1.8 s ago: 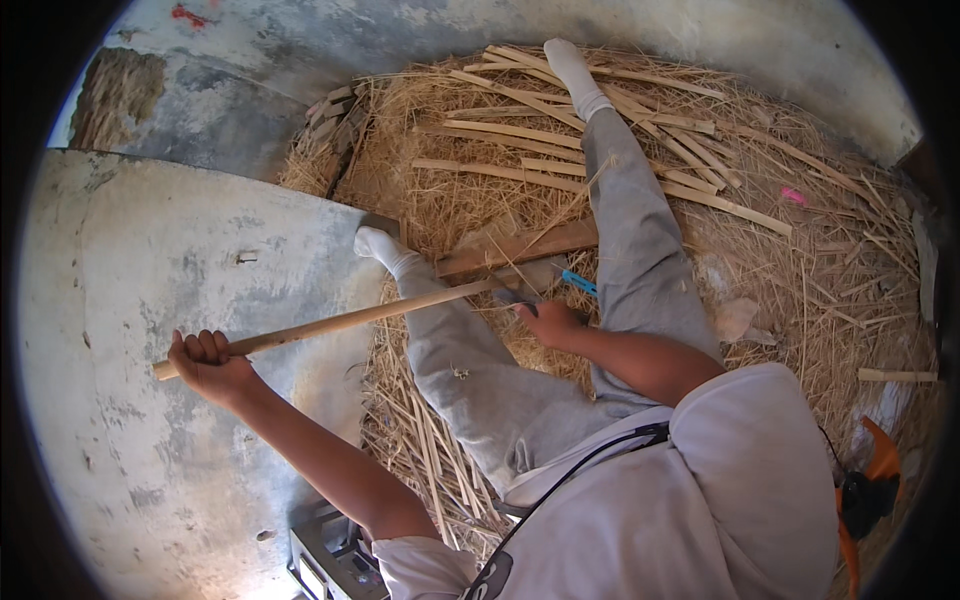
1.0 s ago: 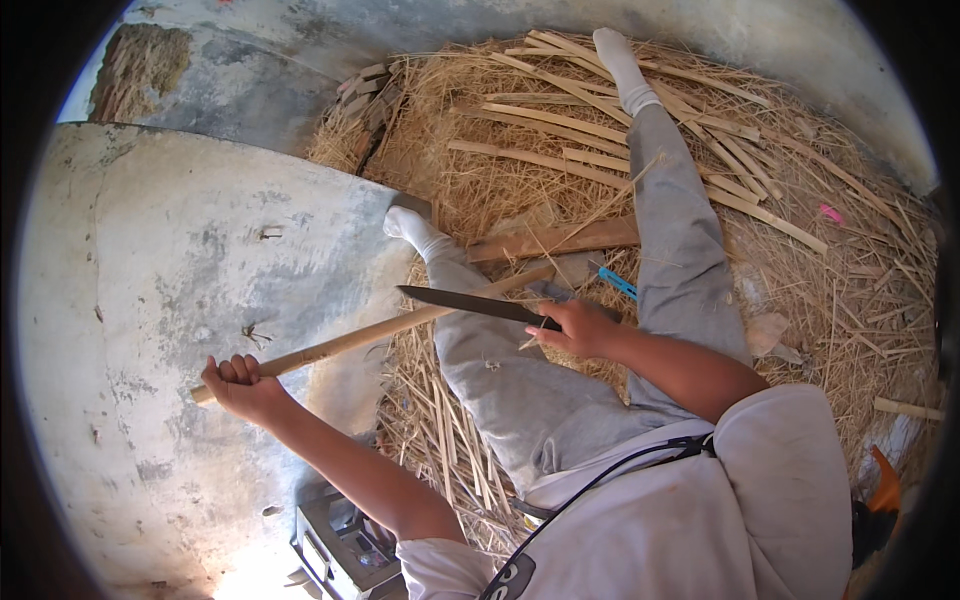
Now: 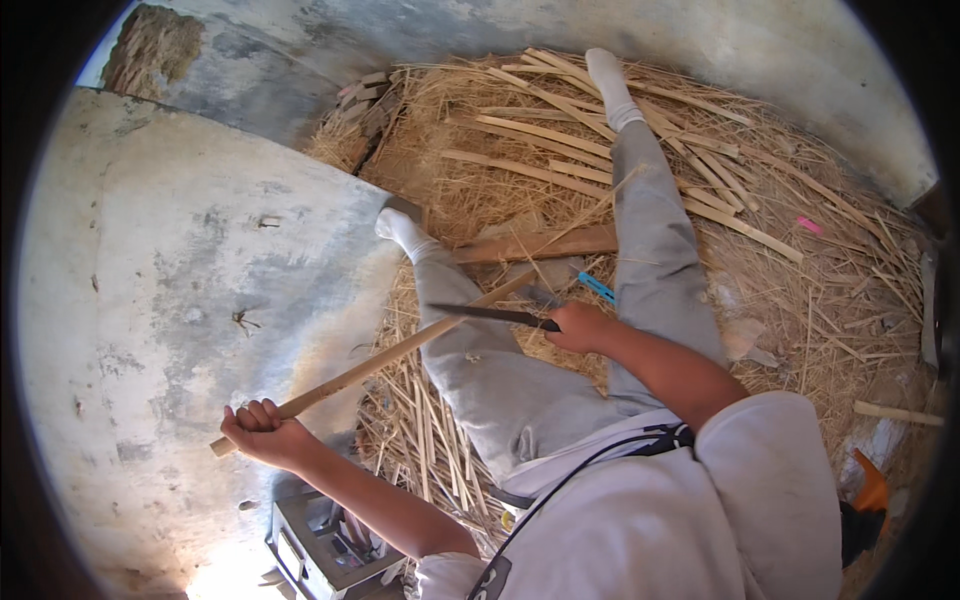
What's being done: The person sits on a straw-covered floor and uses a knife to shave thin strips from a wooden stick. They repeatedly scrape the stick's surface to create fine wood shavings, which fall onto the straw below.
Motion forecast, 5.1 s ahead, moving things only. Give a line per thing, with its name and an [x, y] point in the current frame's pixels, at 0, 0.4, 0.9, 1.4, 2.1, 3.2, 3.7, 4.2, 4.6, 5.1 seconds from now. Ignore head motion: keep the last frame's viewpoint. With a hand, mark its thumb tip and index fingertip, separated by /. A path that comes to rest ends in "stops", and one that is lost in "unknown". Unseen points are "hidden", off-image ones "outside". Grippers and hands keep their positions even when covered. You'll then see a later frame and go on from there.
long bamboo strip: [382, 358] [377, 353] [343, 309] [335, 283] [348, 300] [389, 383] [418, 413] [405, 443] [401, 408] [438, 362]
large black knife: [502, 315] [529, 305] [514, 272] [536, 293] [536, 287] [564, 265] [574, 277] [570, 278] [574, 285] [574, 285]
blue utility knife: [595, 286] [595, 286] [595, 286] [595, 286] [595, 286] [595, 286] [595, 286] [595, 286] [563, 267] [710, 126]
left hand: [225, 409]/[246, 436] [216, 394]/[236, 422] [203, 308]/[209, 339] [207, 262]/[207, 295] [196, 297]/[206, 332] [246, 484]/[269, 489] [288, 518]/[270, 508] [296, 584]/[280, 577] [358, 598]/[365, 598] [382, 526]/[384, 524]
right hand: [552, 335]/[562, 329] [552, 331]/[562, 328] [532, 303]/[545, 303] [548, 299]/[564, 312] [546, 316]/[561, 317] [577, 315]/[581, 308] [596, 317]/[607, 308] [587, 319]/[597, 310] [588, 273]/[598, 272] [711, 186]/[705, 161]

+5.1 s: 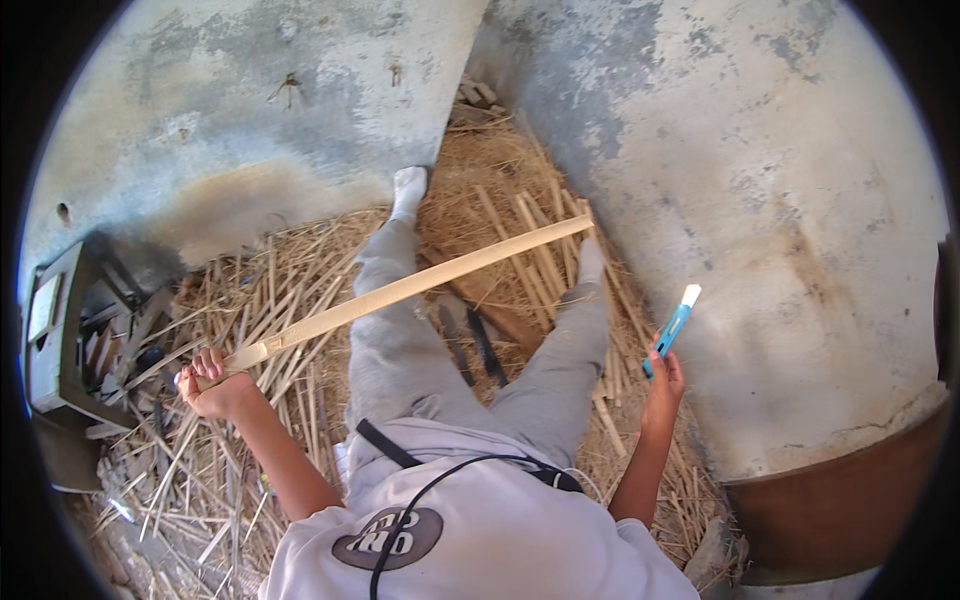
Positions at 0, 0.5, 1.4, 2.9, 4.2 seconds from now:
long bamboo strip: [390, 294] [429, 331] [433, 348] [584, 330] [588, 282]
blue utility knife: [670, 330] [648, 350] [618, 393] [656, 342] [566, 328]
left hand: [188, 373]/[193, 374] [215, 348]/[218, 349] [215, 345]/[219, 347] [271, 315]/[245, 301] [522, 387]/[497, 376]
right hand: [653, 351]/[654, 341] [638, 349]/[632, 346] [619, 404]/[624, 401] [651, 319]/[646, 333] [584, 308]/[583, 323]

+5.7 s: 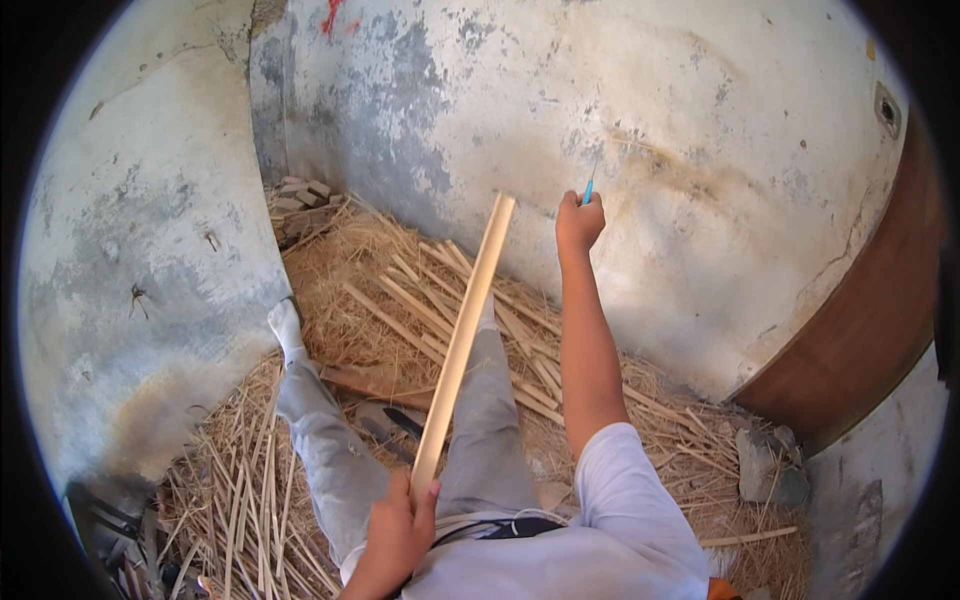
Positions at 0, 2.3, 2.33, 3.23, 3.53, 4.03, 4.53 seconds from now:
long bamboo strip: [458, 348] [460, 367] [461, 373] [481, 375] [461, 366] [500, 384] [461, 379]
blue utility knife: [588, 190] [476, 388] [482, 384] [487, 438] [476, 406] [596, 230] [488, 406]
left hand: [437, 487]/[419, 490] [445, 500]/[428, 488] [445, 500]/[429, 487] [443, 517]/[433, 496] [436, 506]/[425, 494] [454, 519]/[442, 505] [440, 489]/[437, 501]
right hand: [574, 191]/[576, 204] [479, 358]/[487, 370] [484, 351]/[491, 363] [488, 413]/[501, 428] [478, 373]/[493, 391] [585, 232]/[579, 254] [488, 375]/[502, 391]

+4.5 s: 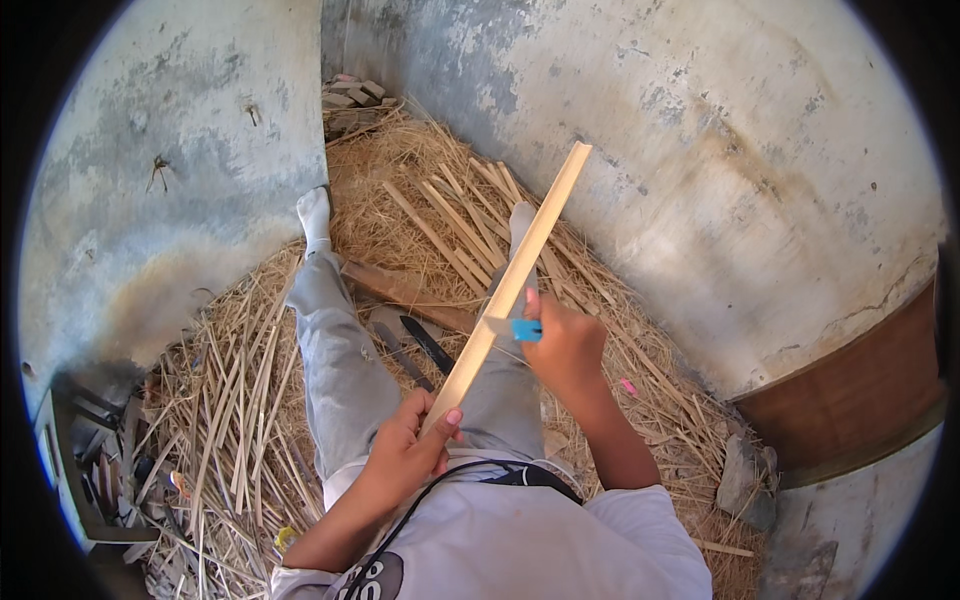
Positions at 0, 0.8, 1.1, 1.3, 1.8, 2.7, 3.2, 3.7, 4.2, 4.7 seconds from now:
long bamboo strip: [504, 294] [519, 292] [507, 275] [519, 280] [524, 286] [546, 295] [580, 321] [559, 295] [548, 281] [560, 285]
blue utility knife: [523, 330] [593, 188] [651, 194] [543, 309] [558, 269] [547, 333] [662, 206] [558, 342] [590, 251] [713, 209]
left hand: [456, 412]/[447, 426] [465, 422]/[440, 427] [450, 418]/[439, 421] [458, 419]/[448, 425] [470, 418]/[465, 432] [465, 428]/[464, 451] [488, 455]/[476, 469] [478, 430]/[459, 447] [482, 420]/[456, 435] [474, 440]/[454, 453]
right hand: [532, 295]/[541, 317] [606, 190]/[598, 205] [644, 192]/[642, 204] [557, 277]/[561, 293] [576, 238]/[569, 257] [554, 298]/[557, 320] [662, 215]/[659, 224] [571, 304]/[572, 319] [606, 224]/[597, 246] [700, 211]/[694, 228]

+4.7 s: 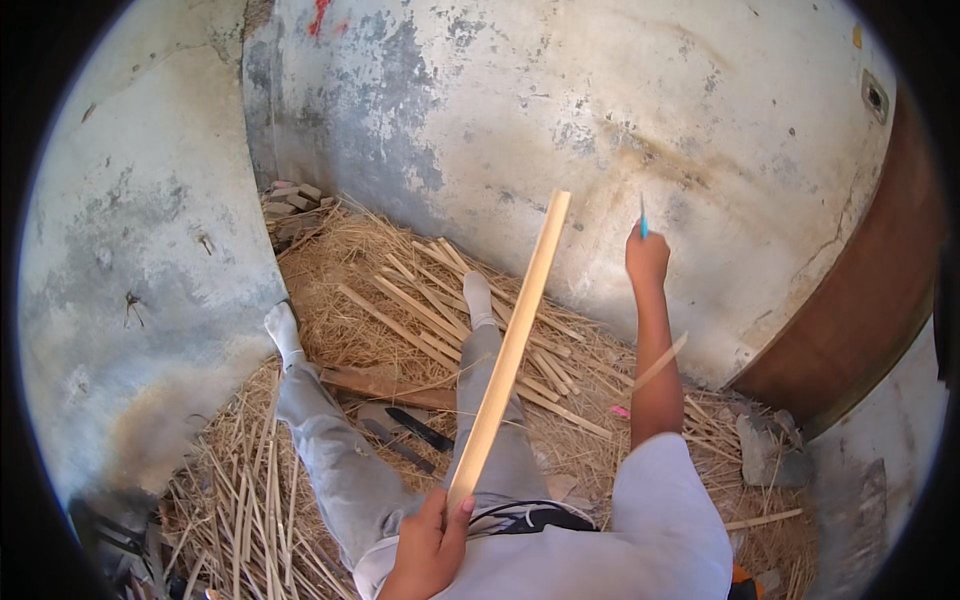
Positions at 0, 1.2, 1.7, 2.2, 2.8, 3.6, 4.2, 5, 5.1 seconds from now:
long bamboo strip: [511, 349] [486, 343] [528, 373] [499, 356] [525, 367] [478, 339] [457, 324] [486, 332] [478, 338]
blue utility knife: [643, 225] [501, 369] [566, 203] [535, 342] [580, 233] [501, 332] [533, 227] [523, 247] [521, 221]
left hand: [472, 504]/[459, 519] [464, 478]/[457, 502] [485, 487]/[471, 503] [474, 486]/[460, 502] [496, 494]/[477, 507] [463, 462]/[452, 481] [442, 470]/[433, 490] [464, 470]/[446, 490] [463, 468]/[446, 487]
right hand: [631, 232]/[631, 249] [502, 330]/[506, 352] [548, 206]/[557, 225] [520, 322]/[511, 345] [582, 229]/[562, 252] [495, 301]/[491, 323] [523, 224]/[520, 247] [529, 233]/[521, 258] [525, 211]/[520, 236]

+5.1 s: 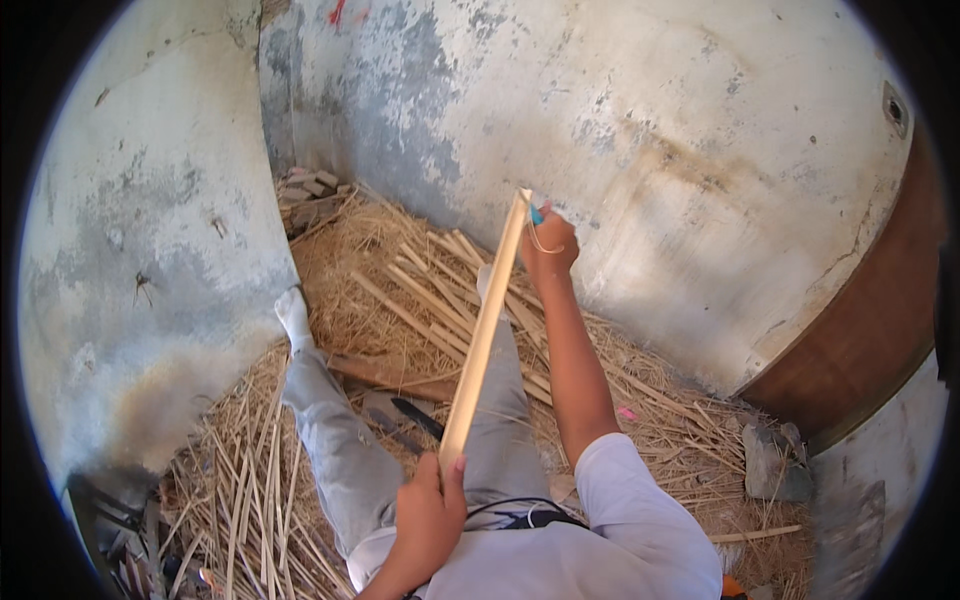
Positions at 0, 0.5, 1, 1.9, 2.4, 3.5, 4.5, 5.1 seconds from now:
long bamboo strip: [485, 330] [432, 315] [467, 324] [489, 362] [491, 377] [474, 389] [477, 388] [427, 357]
blue utility knife: [534, 214] [567, 201] [484, 349] [549, 389] [519, 440] [489, 399] [490, 430] [445, 393]
left hand: [462, 460]/[444, 479] [422, 482]/[419, 501] [437, 476]/[434, 491] [457, 473]/[442, 485] [453, 469]/[456, 486] [457, 496]/[441, 456] [456, 495]/[445, 468] [425, 478]/[408, 450]
right hand: [538, 205]/[533, 229] [564, 207]/[562, 223] [480, 318]/[481, 340] [531, 388]/[538, 409] [508, 440]/[515, 447] [499, 388]/[504, 393] [489, 408]/[502, 422] [443, 362]/[452, 375]

